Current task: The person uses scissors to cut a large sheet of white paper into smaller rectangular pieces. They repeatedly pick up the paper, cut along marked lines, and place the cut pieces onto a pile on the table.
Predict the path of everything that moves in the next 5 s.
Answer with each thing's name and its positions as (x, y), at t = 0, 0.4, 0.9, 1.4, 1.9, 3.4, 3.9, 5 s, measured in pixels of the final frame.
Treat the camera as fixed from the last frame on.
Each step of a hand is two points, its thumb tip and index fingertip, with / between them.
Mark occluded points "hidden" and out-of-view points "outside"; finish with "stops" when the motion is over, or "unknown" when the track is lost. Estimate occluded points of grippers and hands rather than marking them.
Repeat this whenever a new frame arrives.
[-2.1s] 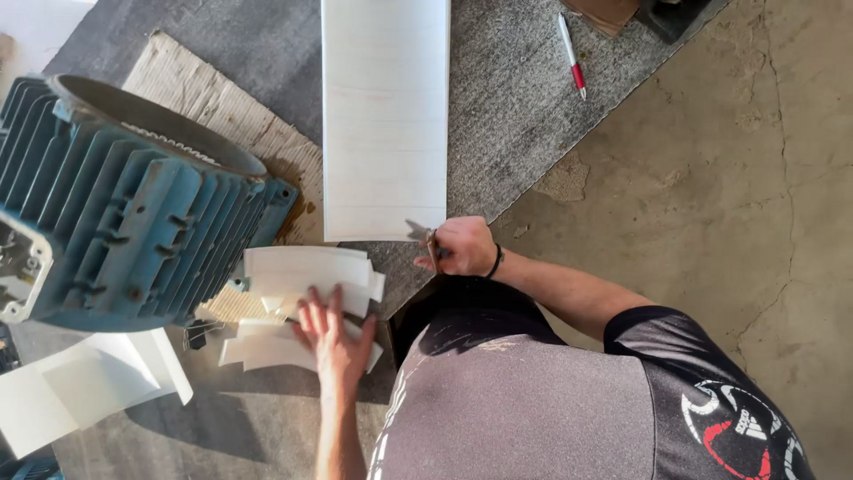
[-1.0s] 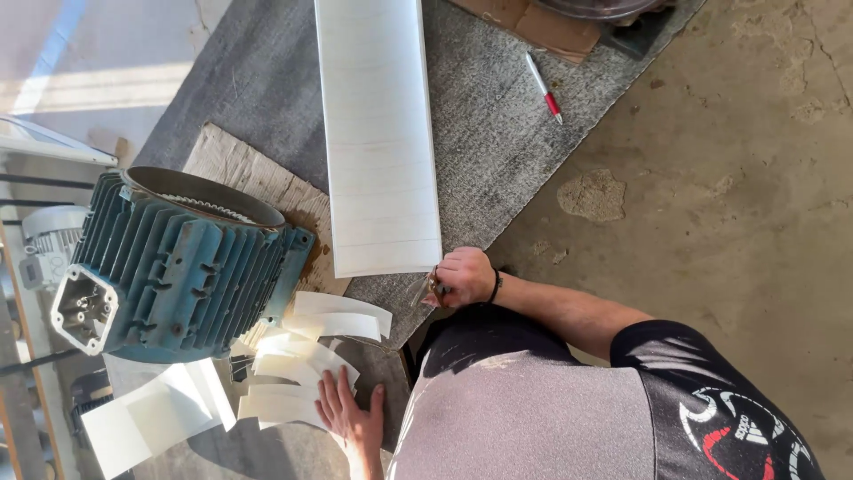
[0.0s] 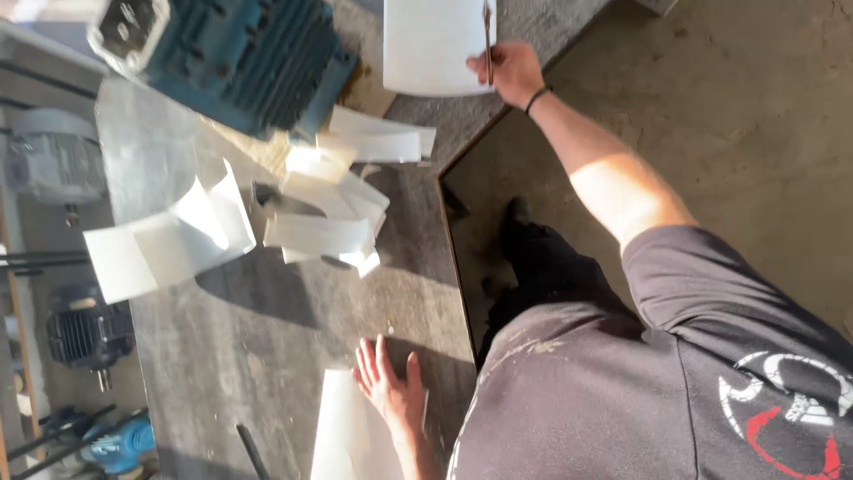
scissors with brass handles: (488, 40) (483, 72) (516, 164) (443, 273) (428, 318) (441, 325) (466, 205) (438, 343)
white paper sheet with marked lines: (363, 433) (363, 433) (363, 433) (386, 392) (428, 406) (428, 421) (370, 310) (330, 397)
left hand: (415, 357)/(381, 340) (415, 350)/(393, 340) (342, 426)/(297, 428) (346, 362)/(342, 360) (412, 377)/(388, 354) (394, 373)/(371, 370) (456, 383)/(448, 326) (388, 374)/(405, 337)
right hand: (469, 63)/(475, 70) (469, 83)/(476, 91) (505, 199)/(497, 202) (462, 318)/(481, 298) (457, 352)/(461, 344) (462, 358)/(469, 353) (461, 269)/(477, 257) (465, 396)/(461, 364)

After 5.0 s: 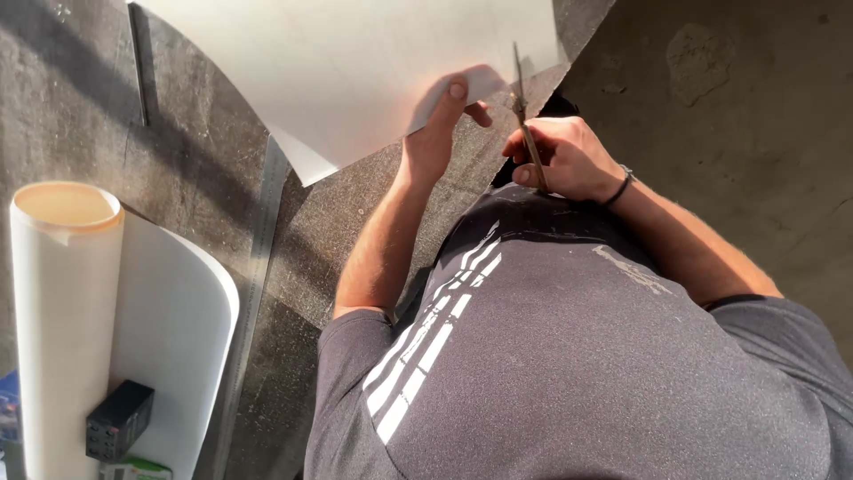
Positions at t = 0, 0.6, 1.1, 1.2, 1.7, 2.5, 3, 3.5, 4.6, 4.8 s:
white paper sheet with marked lines: (367, 53) (366, 65) (372, 71) (374, 73) (377, 80) (369, 90) (364, 100) (385, 93) (392, 105) (389, 109)
left hand: (450, 90)/(479, 75) (458, 89)/(476, 76) (461, 94)/(479, 78) (463, 95)/(481, 77) (464, 95)/(489, 88) (458, 92)/(482, 78) (446, 95)/(475, 78) (463, 110)/(489, 102) (491, 142)/(505, 166) (490, 142)/(504, 175)
right hand: (508, 181)/(511, 155) (501, 183)/(506, 158) (516, 188)/(503, 161) (507, 188)/(503, 159) (502, 194)/(508, 162) (510, 184)/(511, 171) stops

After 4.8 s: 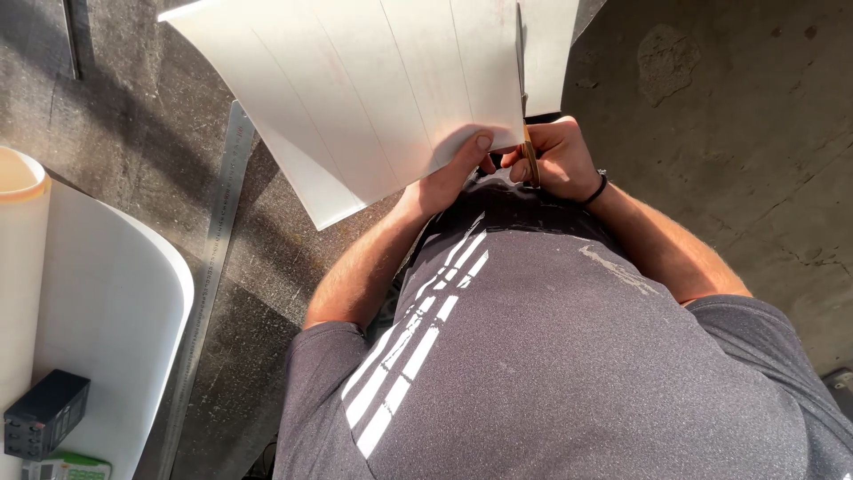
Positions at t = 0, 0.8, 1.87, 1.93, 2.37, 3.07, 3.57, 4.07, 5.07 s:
scissors with brass handles: (524, 101) (536, 77) (540, 70) (539, 70) (530, 63) (504, 84) (492, 78) (478, 86) (473, 88)
white paper sheet with marked lines: (386, 87) (416, 76) (419, 80) (422, 81) (433, 68) (327, 152) (332, 149) (326, 166) (325, 163)
left hand: (492, 134)/(500, 170) (500, 141)/(501, 174) (506, 163)/(507, 182) (506, 161)/(506, 184) (511, 198)/(519, 191) (430, 5)/(418, 19) (421, 44)/(422, 49) (441, 41)/(426, 64) (431, 40)/(424, 65)
right hand: (502, 177)/(508, 168) (517, 148)/(540, 153) (513, 137)/(546, 158) (511, 138)/(545, 159) (508, 135)/(531, 161) (499, 154)/(508, 151) (484, 146)/(505, 147) (476, 156)/(505, 150) (468, 153)/(483, 151)

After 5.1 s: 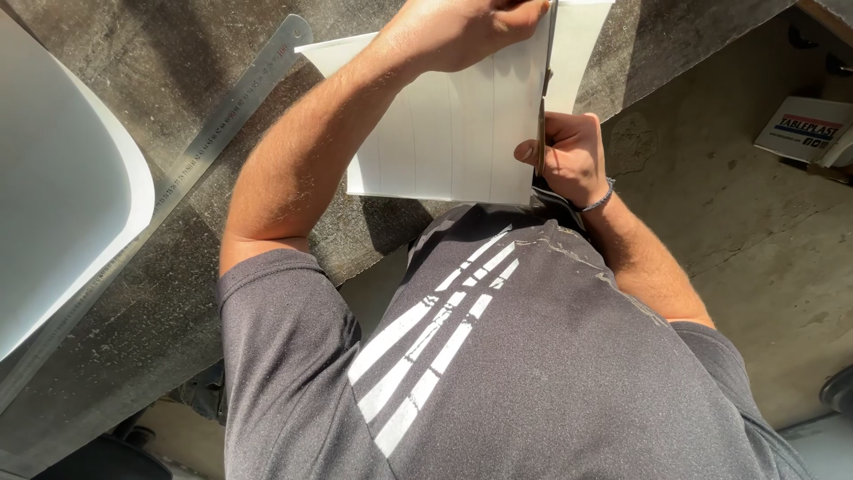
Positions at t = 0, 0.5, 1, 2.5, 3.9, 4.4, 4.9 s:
scissors with brass handles: (546, 83) (551, 19) (679, 3) outside (543, 237) (568, 180) (484, 166)
white paper sheet with marked lines: (446, 117) (450, 108) (444, 100) stops
narrow white paper strip: hidden (566, 9) outside hidden hidden hidden hidden
left hand: (532, 11)/(512, 35) (477, 7)/(467, 24) (544, 40)/outside outside (521, 213)/(508, 207) (533, 219)/(520, 208) (480, 161)/(479, 162)
right hand: (514, 149)/(523, 150) (517, 92)/(518, 92) (598, 78)/(589, 52) (567, 36)/(572, 36) (541, 235)/(535, 250) (550, 201)/(552, 195) (500, 193)/(489, 192)

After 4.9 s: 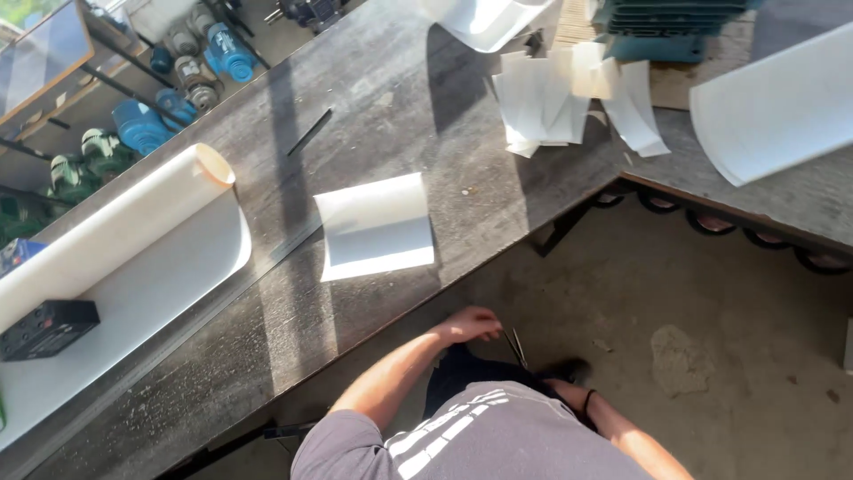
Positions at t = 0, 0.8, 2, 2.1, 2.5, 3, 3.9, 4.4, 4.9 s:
scissors with brass handles: (522, 360) (559, 348) (579, 258) (566, 252) (584, 228) (601, 229) (502, 238) (489, 241) (491, 243)
white paper sheet with marked lines: (377, 227) (377, 227) (479, 238) (477, 243) (484, 220) (506, 212) (451, 188) (447, 215) (445, 220)
left hand: (500, 326)/(502, 331) (520, 336)/(520, 334) (519, 278)/(541, 233) (520, 284)/(545, 242) (504, 300)/(523, 293) (494, 270)/(510, 283) (479, 205)/(496, 226) (483, 227)/(496, 244) (489, 230)/(500, 247)
right hand: (538, 387)/(529, 387) (563, 374)/(568, 375) (552, 279)/(542, 285) (540, 278)/(534, 279) (546, 256)/(551, 258) (548, 256)/(557, 263) (473, 273)/(482, 272) (465, 280)/(475, 279) (465, 285)/(477, 283)

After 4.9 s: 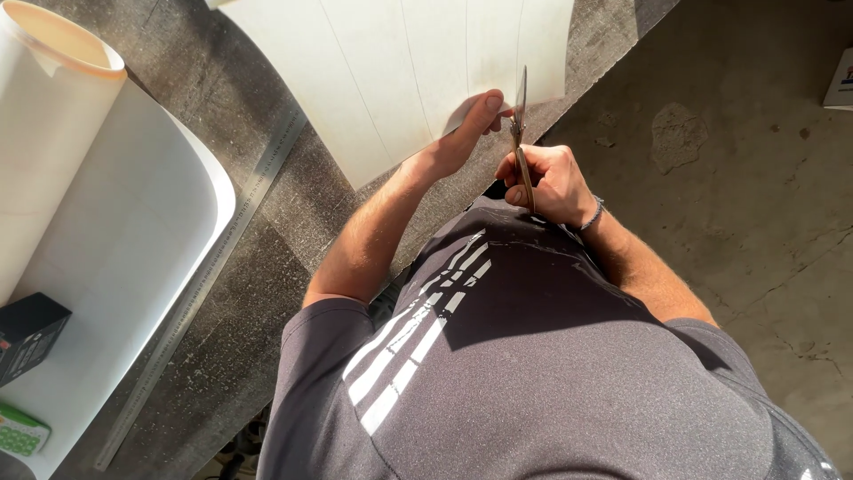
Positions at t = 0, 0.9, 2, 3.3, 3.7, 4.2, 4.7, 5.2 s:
scissors with brass handles: (517, 131) (526, 140) (520, 139) (528, 138) (541, 131) (542, 123) (534, 121) (529, 119)
white paper sheet with marked lines: (407, 67) (415, 77) (418, 72) (434, 75) (453, 88) (457, 92) (456, 96) (465, 86)
left hand: (503, 101)/(514, 115) (508, 108)/(523, 123) (499, 113)/(514, 133) (511, 136)/(522, 167) (523, 149)/(528, 190) (540, 157)/(542, 186) (530, 166)/(530, 191) (495, 225)/(496, 205)
right hand: (500, 207)/(504, 185) (504, 214)/(509, 195) (499, 202)/(506, 202) (505, 200)/(512, 200) (509, 199)/(519, 201) (520, 185)/(529, 197) (515, 179)/(529, 197) (504, 183)/(526, 193)

